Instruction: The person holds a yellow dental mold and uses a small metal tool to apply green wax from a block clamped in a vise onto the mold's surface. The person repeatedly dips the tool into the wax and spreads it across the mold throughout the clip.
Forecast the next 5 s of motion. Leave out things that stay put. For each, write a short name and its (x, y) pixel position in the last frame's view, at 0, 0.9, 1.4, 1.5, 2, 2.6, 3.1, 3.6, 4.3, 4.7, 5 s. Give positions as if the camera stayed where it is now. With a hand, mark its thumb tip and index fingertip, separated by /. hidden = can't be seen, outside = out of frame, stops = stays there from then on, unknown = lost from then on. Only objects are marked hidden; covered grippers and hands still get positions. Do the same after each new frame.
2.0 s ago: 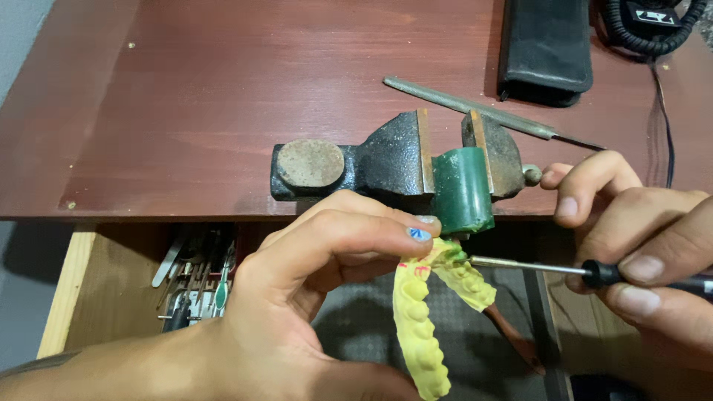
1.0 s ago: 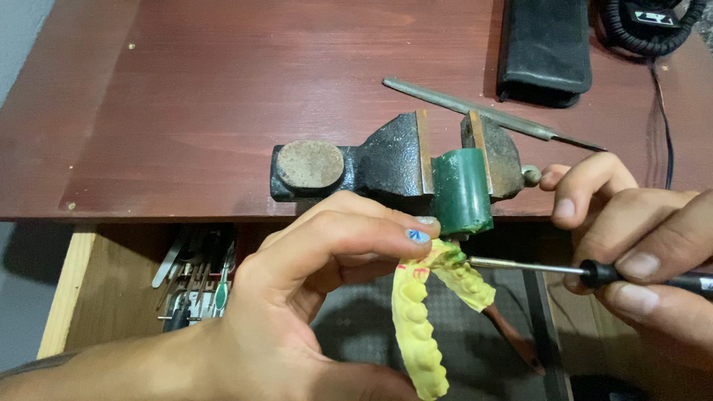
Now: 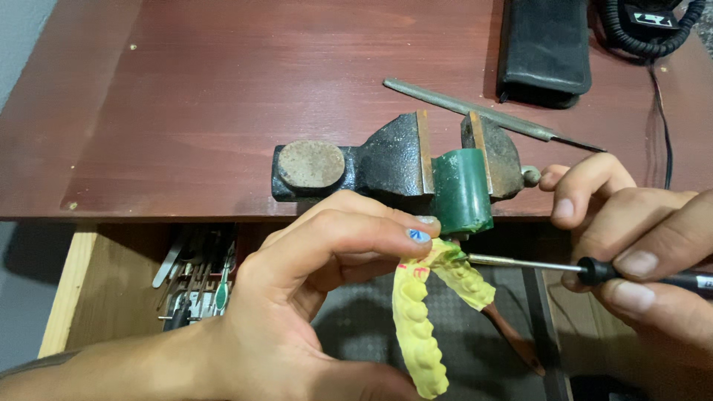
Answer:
metal wax pen with black handle: (590, 271) (622, 251) (615, 246) (616, 247) (614, 246) (615, 243) (616, 244) (619, 248) (598, 274) (593, 271) (592, 272)
right hand: (617, 280)/(640, 269) (652, 265)/(674, 251) (644, 270)/(674, 243) (644, 264)/(670, 247) (644, 263)/(669, 246) (646, 266)/(672, 242) (650, 258)/(667, 244) (650, 258)/(672, 249) (624, 286)/(654, 276) (623, 285)/(647, 273) (621, 290)/(645, 271)

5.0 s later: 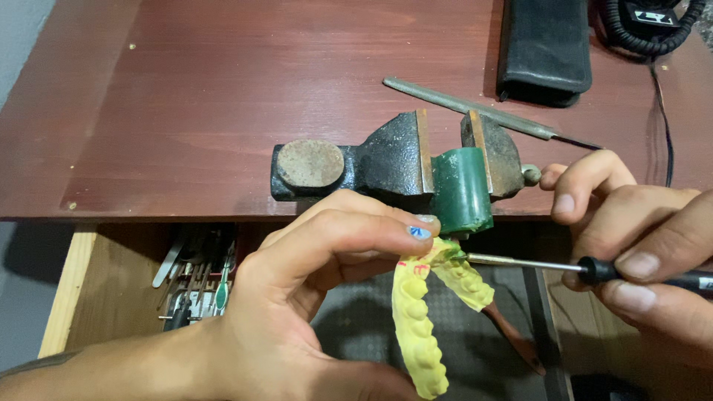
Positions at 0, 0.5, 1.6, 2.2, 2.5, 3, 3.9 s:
metal wax pen with black handle: (590, 271) (594, 268) (595, 269) (599, 268) (596, 266) (598, 265) (614, 242)
left hand: (411, 397)/(418, 239) (412, 399)/(418, 239) (411, 398)/(418, 239) (408, 395)/(418, 241) (409, 397)/(418, 241) (410, 400)/(420, 240) (399, 388)/(414, 230)
right hand: (619, 289)/(642, 270) (621, 283)/(645, 267) (618, 287)/(647, 271) (630, 282)/(650, 267) (627, 283)/(647, 266) (627, 278)/(647, 264) (642, 263)/(668, 236)

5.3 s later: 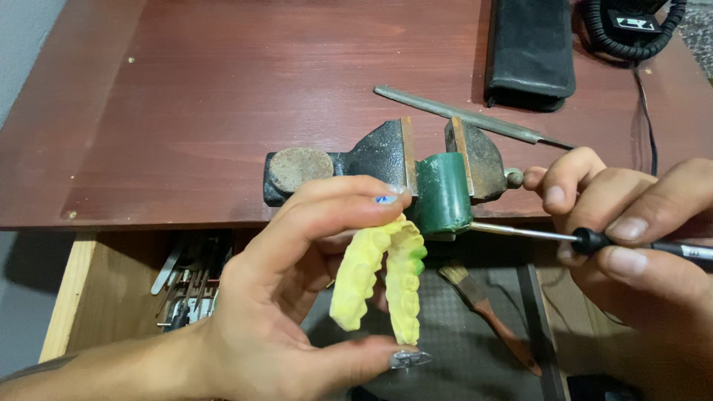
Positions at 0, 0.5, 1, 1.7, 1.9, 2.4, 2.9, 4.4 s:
yellow dental mold: (365, 261) (374, 263) (392, 276) (391, 282) (390, 283) (400, 295) (399, 301) (398, 301)
metal wax pen with black handle: (585, 241) (586, 242) (585, 240) (585, 241) (584, 240) (592, 247) (571, 286) (557, 292)
left hand: (401, 348)/(390, 213) (406, 338)/(384, 226) (412, 322)/(400, 232) (422, 351)/(398, 229) (421, 360)/(377, 218) (425, 365)/(398, 246) (420, 360)/(390, 270) (384, 354)/(392, 270)
right hand: (616, 257)/(635, 235) (617, 256)/(635, 237) (616, 256)/(634, 235) (615, 252)/(633, 236) (619, 257)/(633, 235) (620, 259)/(642, 242) (594, 299)/(617, 277) (584, 306)/(601, 284)

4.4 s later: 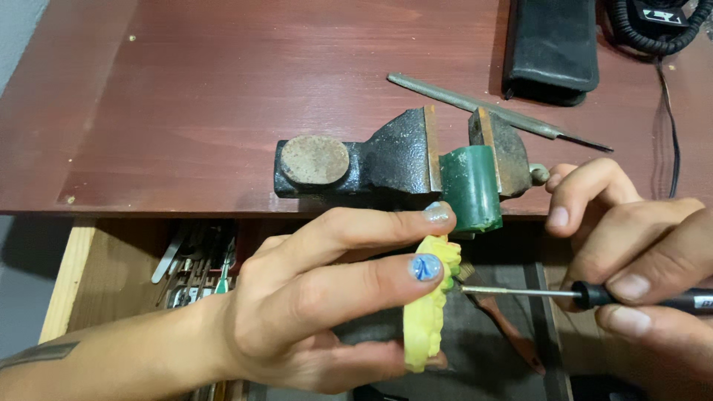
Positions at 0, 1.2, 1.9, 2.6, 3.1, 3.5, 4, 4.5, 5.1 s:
metal wax pen with black handle: (585, 295) (580, 287) (579, 285) (632, 258) (627, 251) (624, 247) stops
left hand: (408, 358)/(419, 270) (433, 346)/(420, 280) (432, 339)/(421, 281) (427, 336)/(428, 292) (434, 356)/(423, 274) (443, 362)/(423, 277) (436, 327)/(416, 261) (399, 373)/(429, 279) outside/(427, 256)
right hand: (613, 311)/(635, 289) (614, 302)/(636, 278) (611, 303)/(633, 273) (653, 275)/(686, 259) (653, 271)/(677, 251) (653, 270)/(684, 250) (658, 265)/(681, 244) stops

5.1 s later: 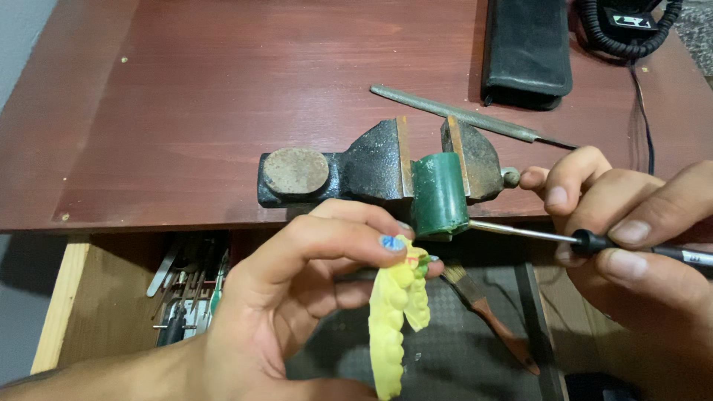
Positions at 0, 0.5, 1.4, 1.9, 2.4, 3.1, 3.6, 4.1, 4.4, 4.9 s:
metal wax pen with black handle: (584, 242) (587, 246) (579, 281) (572, 283) (572, 281) (575, 281) stops
left hand: (372, 400)/(393, 255) outside/(397, 260) (392, 395)/(394, 262) (385, 396)/(394, 260) (388, 397)/(395, 266) (386, 399)/(393, 264) (381, 399)/(393, 264) outside/(393, 264) outside/(393, 266) (376, 400)/(393, 264)
right hand: (617, 259)/(636, 238) (615, 260)/(637, 238) (610, 296)/(630, 273) (595, 293)/(621, 277) (594, 293)/(619, 273) (605, 293)/(627, 275) (606, 292)/(624, 274) (607, 293)/(626, 275) (603, 292)/(626, 276) (603, 288)/(625, 271)

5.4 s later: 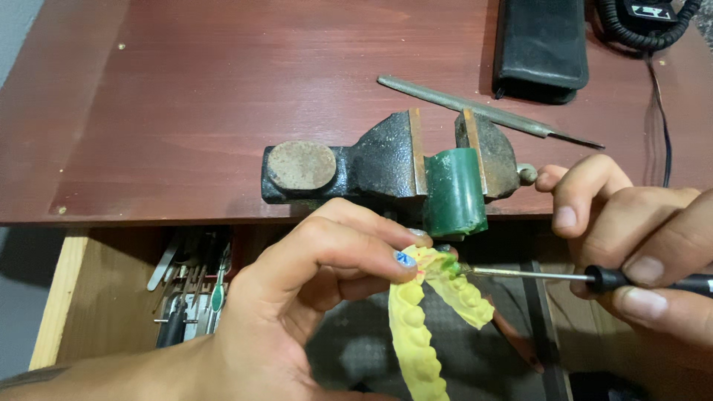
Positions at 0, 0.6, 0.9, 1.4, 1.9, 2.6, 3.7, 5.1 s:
yellow dental mold: (408, 312) (408, 313) (409, 314) (418, 313) (427, 319) (413, 309) (404, 298) (409, 285)
metal wax pen with black handle: (597, 278) (589, 279) (593, 280) (604, 294) (650, 266) (617, 249) (614, 246) (621, 247)
left hand: outside/(407, 265) outside/(408, 268) outside/(409, 268) outside/(419, 273) outside/(398, 236) outside/(414, 246) (415, 386)/(408, 245) (445, 380)/(387, 245)
right hand: (625, 291)/(651, 274) (615, 289)/(644, 276) (623, 291)/(648, 277) (635, 310)/(657, 301) (694, 284)/(686, 257) (639, 260)/(666, 239) (641, 257)/(663, 238) (651, 259)/(681, 236)

